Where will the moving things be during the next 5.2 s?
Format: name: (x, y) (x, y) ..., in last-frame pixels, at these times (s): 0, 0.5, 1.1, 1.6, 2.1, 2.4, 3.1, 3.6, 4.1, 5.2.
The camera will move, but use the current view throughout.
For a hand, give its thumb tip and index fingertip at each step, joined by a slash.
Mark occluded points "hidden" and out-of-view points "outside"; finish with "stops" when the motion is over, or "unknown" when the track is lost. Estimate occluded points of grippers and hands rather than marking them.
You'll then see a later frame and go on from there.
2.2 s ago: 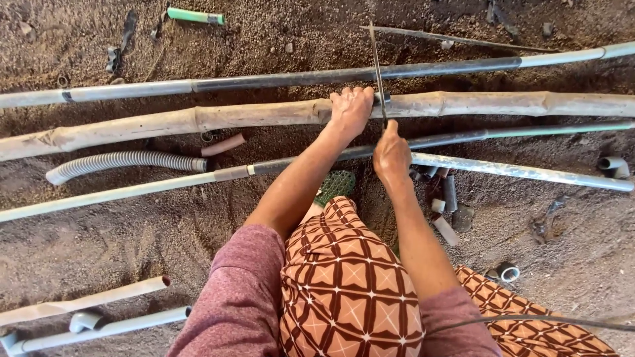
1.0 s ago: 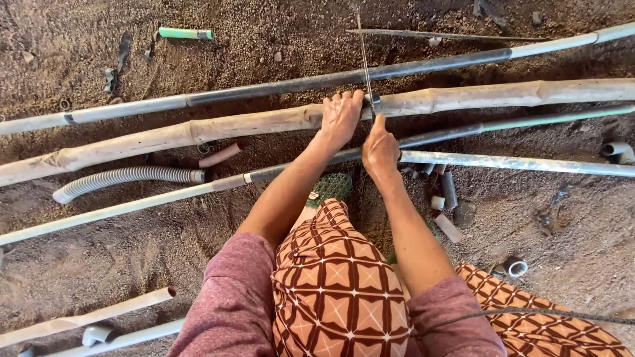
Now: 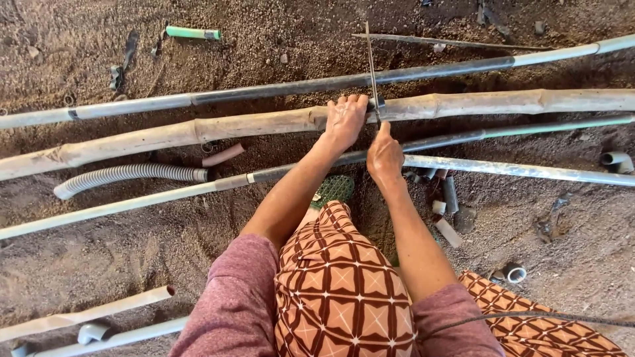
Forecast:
hacksaw: (373, 74) (375, 85) (373, 76) (373, 75) (375, 86) (374, 84) (373, 75) (389, 80) (373, 88) (373, 84)
right hand: (383, 135)/(381, 130) (385, 138)/(379, 140) (384, 135)/(381, 134) (383, 134)/(379, 134) (384, 141)/(381, 140) (384, 142)/(380, 141) (381, 136)/(378, 134) (394, 137)/(388, 137) (385, 137)/(374, 143) (382, 131)/(373, 138)

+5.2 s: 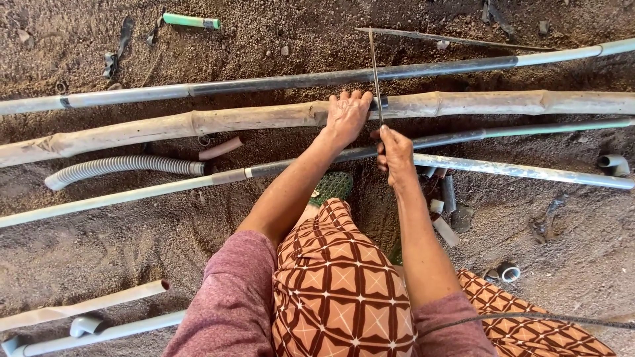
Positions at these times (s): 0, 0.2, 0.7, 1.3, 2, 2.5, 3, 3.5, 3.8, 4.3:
left hand: (361, 111)/(366, 105) (361, 113)/(366, 106) (393, 129)/(409, 125) (484, 215)/(484, 198) (372, 114)/(380, 92) (362, 117)/(362, 107) (367, 116)/(362, 109) (367, 112)/(363, 107) (367, 111)/(363, 107) (362, 110)/(363, 107)

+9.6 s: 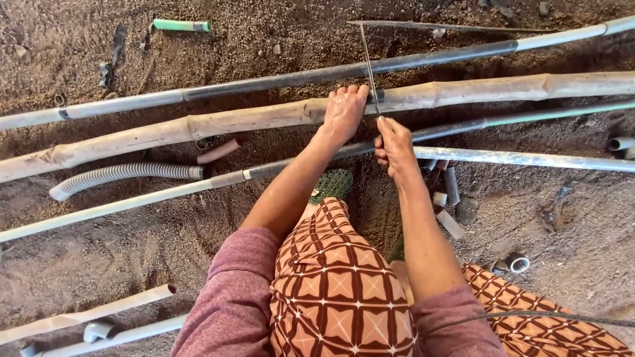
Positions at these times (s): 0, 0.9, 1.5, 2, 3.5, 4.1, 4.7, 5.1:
hacksaw: (370, 71) (376, 72) (374, 72) (372, 72) (382, 75) (483, 55) (417, 79) (409, 96)
short dark gray pipe piece: (373, 96) (373, 97) (374, 96) (374, 95) (375, 95) (372, 102) (392, 95) (394, 91)
left hand: (356, 105)/(362, 103) (361, 105)/(364, 99) (363, 103)/(366, 100) (367, 107)/(365, 99) (363, 102)/(365, 100) (365, 108)/(365, 102) (386, 107)/(384, 94) (389, 106)/(381, 98)
right hand: (380, 119)/(374, 120) (387, 121)/(374, 127) (387, 122)/(374, 128) (384, 128)/(382, 124) (389, 130)/(383, 130) (527, 117)/(525, 102) (443, 137)/(438, 129) (430, 153)/(429, 149)

